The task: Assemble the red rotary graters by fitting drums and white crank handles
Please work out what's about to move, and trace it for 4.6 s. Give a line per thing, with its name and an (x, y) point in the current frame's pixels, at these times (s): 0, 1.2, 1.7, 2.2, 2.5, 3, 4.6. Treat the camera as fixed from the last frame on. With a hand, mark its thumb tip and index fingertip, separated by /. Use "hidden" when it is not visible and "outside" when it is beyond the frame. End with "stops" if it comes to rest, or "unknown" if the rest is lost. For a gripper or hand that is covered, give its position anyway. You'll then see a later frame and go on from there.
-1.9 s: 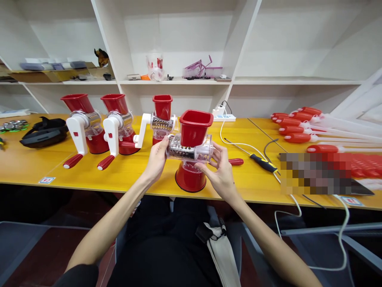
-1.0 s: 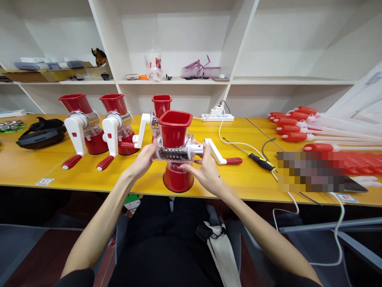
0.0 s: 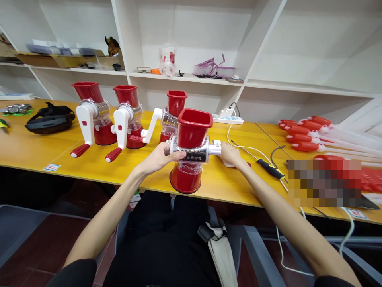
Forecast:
white crank handle with red grip: (227, 161) (235, 179) (237, 173) (232, 174) (232, 173) (235, 175) (255, 177)
left hand: (187, 154)/(187, 153) (188, 154)/(187, 153) (187, 154)/(188, 154) (188, 156)/(188, 155) (186, 156)/(182, 157) (188, 155)/(182, 160) (191, 158)/(183, 161)
right hand: (214, 149)/(218, 147) (235, 162)/(229, 175) (237, 160)/(224, 168) (236, 164)/(224, 173) (236, 166)/(223, 168) (236, 166)/(228, 177) (256, 181)/(251, 175)

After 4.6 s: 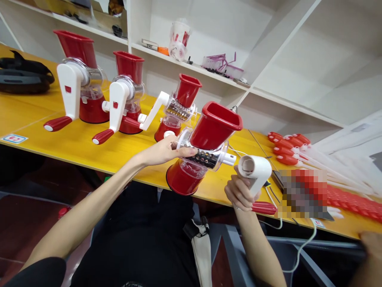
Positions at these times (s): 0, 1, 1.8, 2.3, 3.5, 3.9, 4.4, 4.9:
red rotary grater with steel drum: (202, 152) (201, 151) (203, 152) (205, 153) (209, 153) (216, 147) stops
white crank handle with red grip: (257, 183) (237, 180) (232, 176) (233, 177) (234, 179) (237, 173) (274, 143) (241, 162)
left hand: (200, 155)/(186, 156) (199, 154)/(188, 155) (201, 155)/(192, 156) (202, 158)/(196, 158) (208, 155)/(201, 148) (218, 148)/(215, 141) (219, 148)/(214, 144) (209, 146)/(205, 141)
right hand: (259, 188)/(255, 181) (245, 176)/(229, 187) (239, 172)/(226, 187) (239, 174)/(226, 187) (246, 173)/(224, 180) (228, 194)/(233, 196) (312, 153)/(297, 146) (239, 166)/(257, 172)

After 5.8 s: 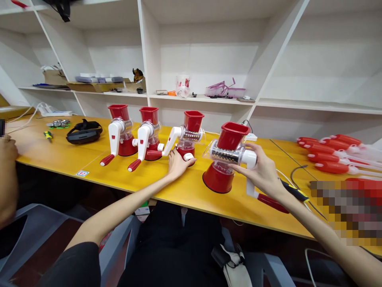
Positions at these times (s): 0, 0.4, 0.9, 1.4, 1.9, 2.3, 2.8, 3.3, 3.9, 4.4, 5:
red rotary grater with steel drum: (226, 157) (222, 148) (214, 142) (216, 139) (216, 140) (216, 141) (225, 146) (235, 148) (234, 144) stops
white crank handle with red grip: (251, 179) (246, 167) (237, 157) (222, 154) (226, 155) (221, 155) (230, 159) (241, 163) (240, 161) stops
red rotary grater with steel drum: (190, 136) (193, 135) (189, 137) (191, 137) (191, 138) (190, 137) (201, 143) (208, 144) stops
white crank handle with red grip: (171, 141) (174, 142) (182, 145) (186, 146) (187, 149) (188, 148) (197, 154) (206, 157) stops
left hand: (193, 160)/(179, 148) (197, 160)/(184, 145) (193, 162)/(184, 152) (195, 168)/(185, 152) (160, 186)/(165, 183) (184, 170)/(175, 154) (201, 171)/(189, 153) (191, 162)/(193, 153) (186, 153)/(184, 148) (183, 152)/(181, 150) (180, 151)/(179, 150)
right hand: (229, 163)/(240, 146) (226, 153)/(234, 137) (219, 147)/(225, 131) (221, 139)/(224, 130) (222, 153)/(221, 148) (207, 155)/(219, 156) (216, 160)/(230, 162) (225, 163)/(241, 163) (225, 161)/(238, 162) (277, 162)/(269, 159) (198, 165)/(201, 166)

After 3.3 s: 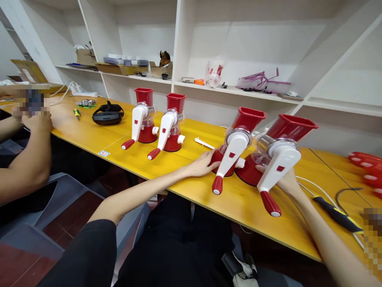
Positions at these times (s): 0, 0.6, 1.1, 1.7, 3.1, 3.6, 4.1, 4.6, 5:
white crank handle with red grip: (277, 170) (277, 167) (290, 165) stops
white crank handle with red grip: (231, 156) (228, 154) (228, 154) (231, 155) (232, 160) (219, 176) (207, 179) (212, 178) (223, 180)
white plastic crank cover plate: (204, 143) (204, 143) (204, 143) (204, 143) (204, 143) (207, 148) (196, 160) (239, 156) (272, 180)
left hand: (213, 159)/(216, 149) (207, 148)/(205, 143) (203, 147)/(201, 145) (200, 145)/(199, 144) unknown
right hand: (254, 166)/(275, 170) (255, 165)/(272, 168) (344, 178)/(328, 172) (225, 164)/(227, 165) (233, 157)/(230, 163) (220, 181)/(215, 179) (211, 181)/(204, 176) (218, 185)/(230, 169) (245, 178)/(241, 173)

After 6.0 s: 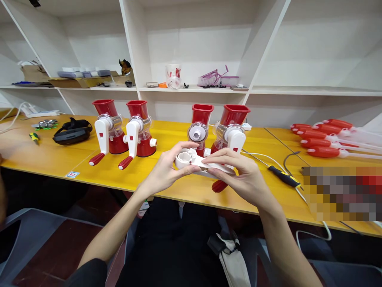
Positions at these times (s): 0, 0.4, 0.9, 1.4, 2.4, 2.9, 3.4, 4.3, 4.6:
white plastic crank cover plate: (209, 164) (209, 165) (209, 165) (210, 166) (209, 174) (209, 174) (209, 171) stops
left hand: (202, 168)/(198, 149) (202, 172)/(197, 154) (202, 176)/(198, 153) (200, 167)/(195, 152) (202, 177)/(201, 167) (200, 180)/(202, 164) (200, 174)/(203, 160) (196, 178)/(192, 160) (194, 174)/(189, 157)
right hand: (210, 169)/(203, 164) (208, 170)/(202, 166) (208, 172)/(202, 168) (207, 172)/(201, 166) (202, 176)/(201, 180) (205, 172)/(202, 179) (203, 171)/(201, 176) (216, 177)/(206, 173) (215, 174)/(204, 172)

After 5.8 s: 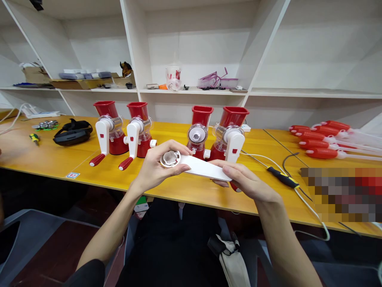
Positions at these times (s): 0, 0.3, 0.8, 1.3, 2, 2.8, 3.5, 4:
white crank handle with red grip: (196, 167) (196, 167) (193, 159) (199, 163) (199, 161) (197, 161) (199, 165) (200, 170)
white plastic crank cover plate: (205, 169) (204, 169) (199, 163) (205, 168) (204, 167) (201, 168) (203, 175) (206, 182)
left hand: (192, 169)/(188, 158) (191, 164)/(187, 156) (196, 153)/(182, 145) (205, 167)/(191, 148) (198, 163)/(193, 144) (198, 159)/(190, 146) (203, 168)/(199, 143) (206, 177)/(200, 152)
right hand: (220, 166)/(200, 171) (218, 169)/(201, 171) (207, 171)/(200, 165) (199, 173)/(203, 174) (201, 169)/(201, 170) (198, 170)/(203, 173) (198, 170)/(198, 174) (200, 166)/(196, 172)

